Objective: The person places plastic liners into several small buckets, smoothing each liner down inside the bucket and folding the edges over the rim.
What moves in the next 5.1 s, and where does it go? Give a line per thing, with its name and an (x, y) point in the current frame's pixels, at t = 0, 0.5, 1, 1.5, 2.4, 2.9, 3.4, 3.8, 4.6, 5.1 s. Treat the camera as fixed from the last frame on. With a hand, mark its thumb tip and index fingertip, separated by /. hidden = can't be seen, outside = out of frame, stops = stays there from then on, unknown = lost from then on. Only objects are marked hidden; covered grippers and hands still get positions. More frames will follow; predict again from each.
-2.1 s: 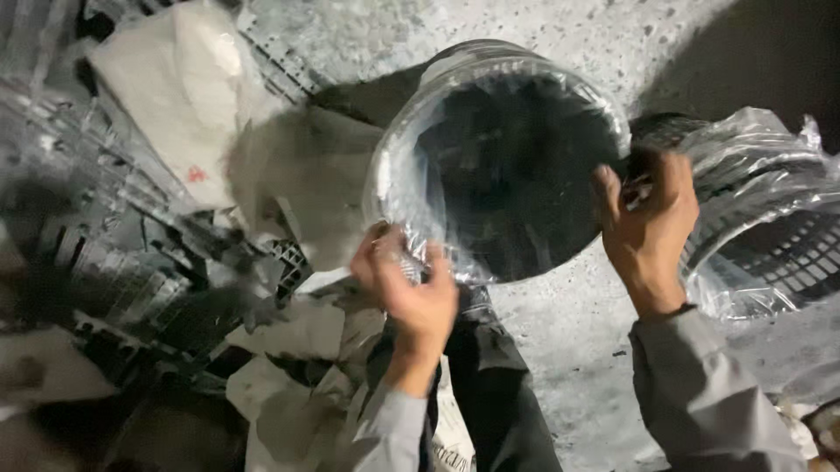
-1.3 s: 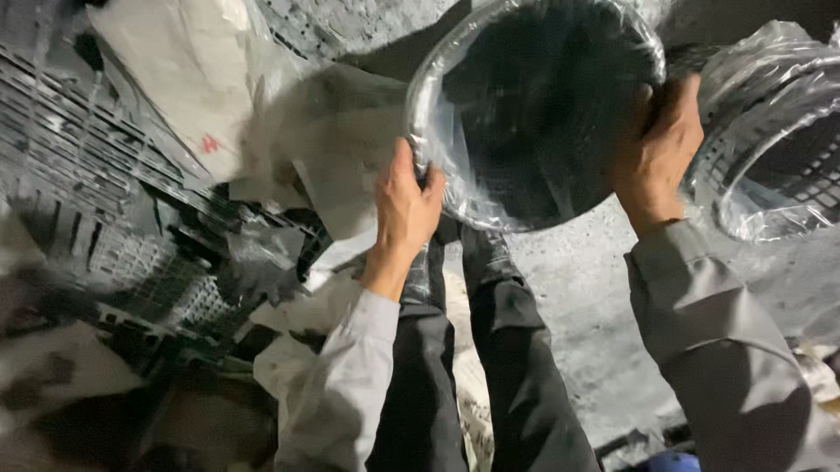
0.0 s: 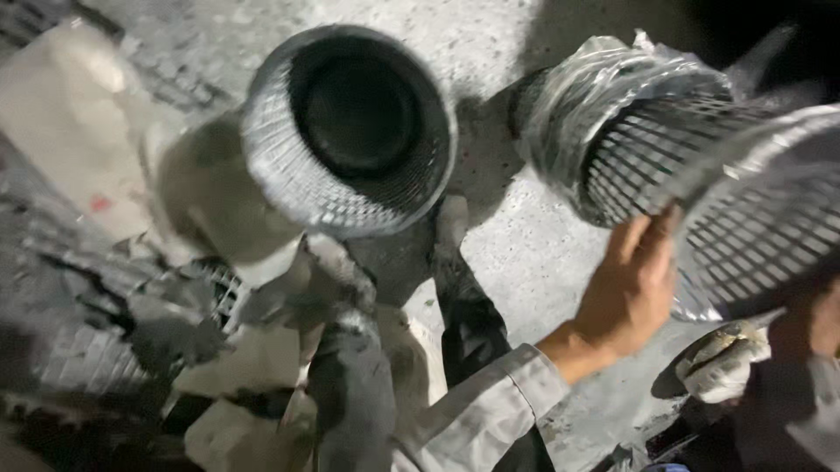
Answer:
black mesh basket with clear liner: (728, 197) (552, 203) stops
clear plastic liner bag: hidden hidden (236, 214) (229, 242) (149, 313) (320, 364) (346, 270) (295, 232) (314, 220) (284, 209)
left hand: (678, 265)/(680, 204) (548, 229)/(536, 193) (272, 222)/(244, 225) (227, 272)/(226, 265) (119, 364)/(114, 365) (350, 465)/(361, 445) (373, 429)/(383, 406) (347, 307)/(320, 284) (195, 163)/(175, 176) (187, 169)/(143, 154)
right hand: (773, 224)/(755, 221) (761, 217)/(751, 211) (503, 318)/(508, 301) (424, 336)/(432, 327) (232, 349)/(216, 308) (220, 385)/(212, 354) (324, 264)/(324, 224) (411, 277)/(406, 247) (475, 276)/(491, 236) (369, 254)/(353, 239)

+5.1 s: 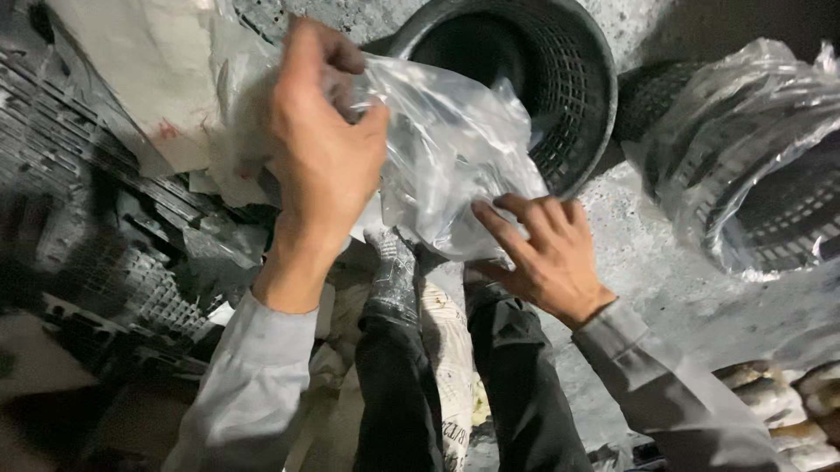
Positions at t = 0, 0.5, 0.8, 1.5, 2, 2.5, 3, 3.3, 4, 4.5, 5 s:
black mesh basket: (512, 92) (512, 92) (512, 92) (512, 92) (512, 92) (512, 92) (512, 92) (512, 92) (512, 92) (485, 133) (477, 138)
clear plastic liner bag: (446, 157) (512, 112) (529, 124) (482, 171) (504, 148) (521, 148) (482, 131) (486, 138) (492, 121) (484, 135) (474, 143)
left hand: (372, 94)/(349, 67) (480, 223)/(507, 200) (457, 251)/(484, 224) (406, 241)/(400, 229) (402, 199)/(381, 188) (456, 174)/(422, 138) (378, 61)/(354, 50) (393, 64)/(361, 43) (405, 37)/(390, 49) (371, 197)/(358, 169) (532, 121)/(446, 91)
right hand: (498, 221)/(494, 202) (674, 90)/(674, 97) (692, 85)/(693, 78) (675, 42)/(662, 39) (658, 127)/(713, 112) (655, 83)/(663, 47) (610, 74)/(598, 49) (578, 59)/(586, 31) (584, 20)/(589, 26) (616, 105)/(605, 78) (585, 134)/(599, 93)

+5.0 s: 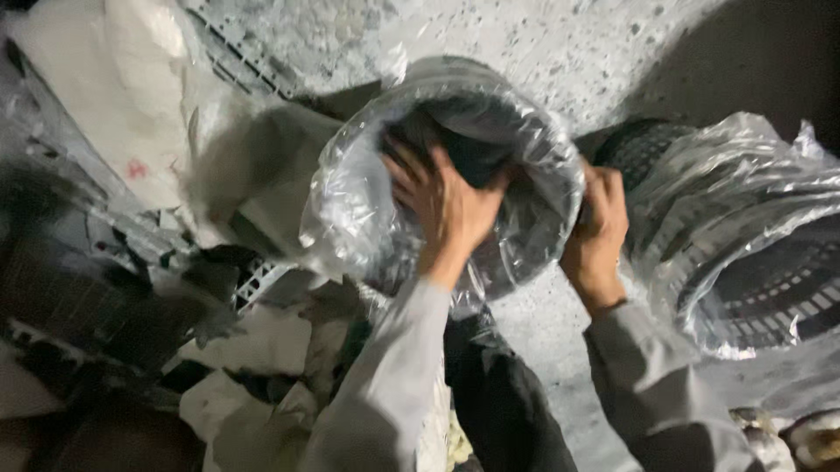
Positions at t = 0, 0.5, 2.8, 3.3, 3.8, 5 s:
black mesh basket: (449, 184) (476, 130) hidden hidden hidden hidden
clear plastic liner bag: (444, 190) (419, 165) hidden hidden hidden hidden
clear plastic liner bag: hidden hidden (310, 224) (286, 195) (244, 233) (45, 358)
left hand: (508, 171)/(420, 130) (458, 145)/(436, 106) (376, 286)/(367, 281) (331, 213)/(310, 202) (224, 263)/(225, 250) (67, 376)/outside
right hand: (560, 196)/(576, 158) (555, 193)/(582, 162) (732, 384)/(736, 377) (491, 371)/(502, 353) (404, 348)/(415, 320) (189, 340)/(172, 321)

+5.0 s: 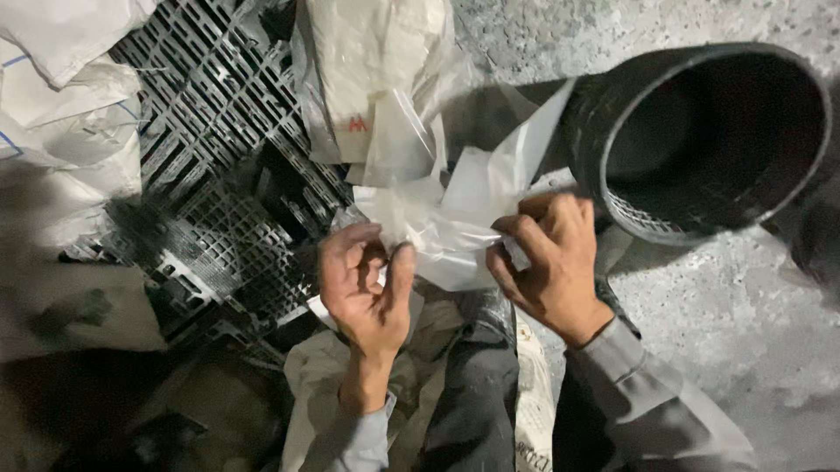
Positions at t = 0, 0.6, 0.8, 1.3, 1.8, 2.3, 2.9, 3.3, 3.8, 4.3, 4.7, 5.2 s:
clear plastic liner bag: (459, 210) (806, 264) outside (777, 184) (799, 194) outside (802, 130) (761, 215) (770, 183) (786, 173) (764, 157) (725, 156)
left hand: (413, 249)/(369, 228) outside outside (694, 269)/(698, 259) (681, 154)/(676, 149) (722, 71)/(717, 63) (678, 250)/(702, 231) (620, 276)/(613, 269) (614, 218)/(591, 197) (672, 209)/(666, 157) (647, 115)/(639, 80) (601, 103)/(591, 93)
right hand: (494, 249)/(501, 223) outside outside (824, 245)/outside outside (831, 265)/outside outside outside outside outside outside (824, 52)/(828, 48)

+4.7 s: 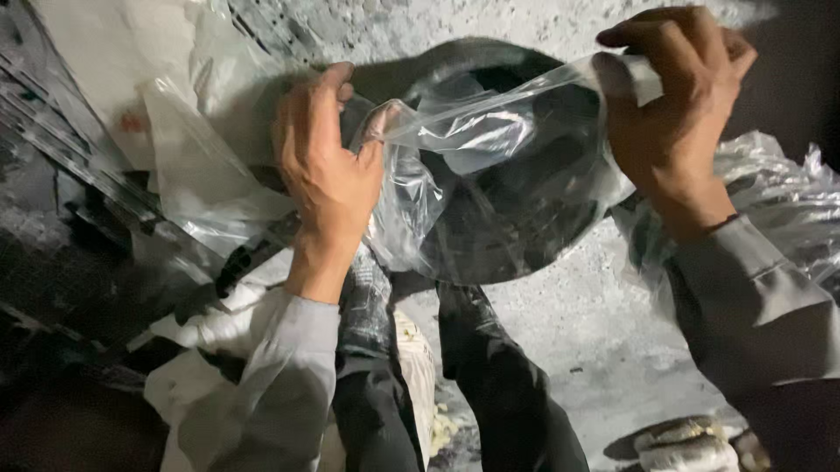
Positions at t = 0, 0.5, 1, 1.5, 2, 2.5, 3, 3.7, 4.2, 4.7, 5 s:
black mesh basket: (488, 164) (488, 164) (488, 164) (486, 132) (503, 125) (497, 146) (491, 160) (702, 310) outside hidden hidden
clear plastic liner bag: (486, 164) (481, 153) (486, 142) (482, 136) (502, 127) (495, 146) (502, 162) (777, 407) outside hidden hidden
left hand: (384, 114)/(347, 78) (364, 92)/(352, 81) (313, 224)/(291, 216) (499, 135)/(467, 102) (444, 177)/(435, 150) (398, 190)/(377, 193) (399, 203)/(379, 203) (578, 368)/(568, 338) outside (626, 334)/(629, 303) (320, 210)/(292, 214)
right hand: (617, 70)/(617, 54) (560, 28)/(560, 25) (615, 105)/(636, 72) (575, 164)/(593, 132) (618, 136)/(639, 106) (597, 102)/(616, 104) (617, 127)/(631, 136) (834, 291)/outside outside (787, 313)/(805, 297) (616, 335)/(623, 311)

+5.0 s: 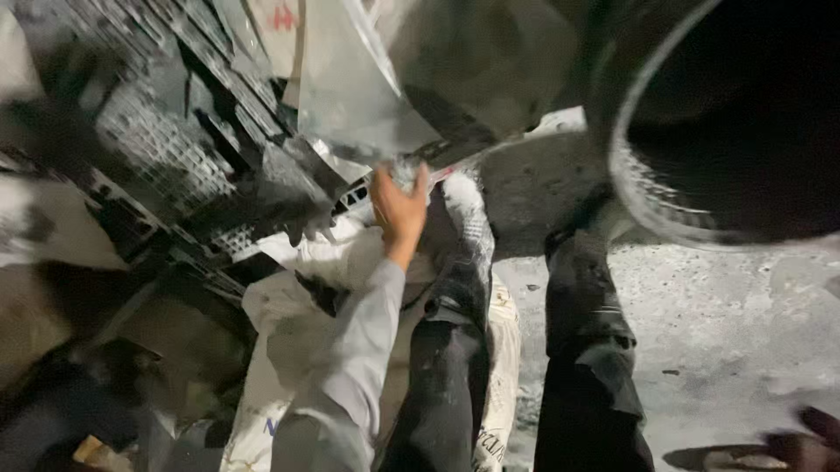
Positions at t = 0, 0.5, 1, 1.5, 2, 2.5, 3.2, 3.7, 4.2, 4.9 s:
clear plastic liner bag: (354, 85) (369, 92) (359, 138) (565, 194) (590, 247) (560, 104) (650, 153) (647, 157) (707, 112) (760, 126)
left hand: (421, 163)/(390, 162) (322, 116)/(305, 124) (371, 211)/(356, 194) (502, 344)/(462, 298) (447, 289)/(435, 281) (532, 285)/(487, 212) (659, 142)/(675, 86) outside (817, 287)/outside (745, 315)/(786, 220)
right hand: (750, 375)/(764, 349) (602, 392)/(610, 366) (480, 325)/(501, 280) (579, 314)/(554, 315) (656, 348)/(709, 350) outside outside (765, 319)/(822, 287) outside outside

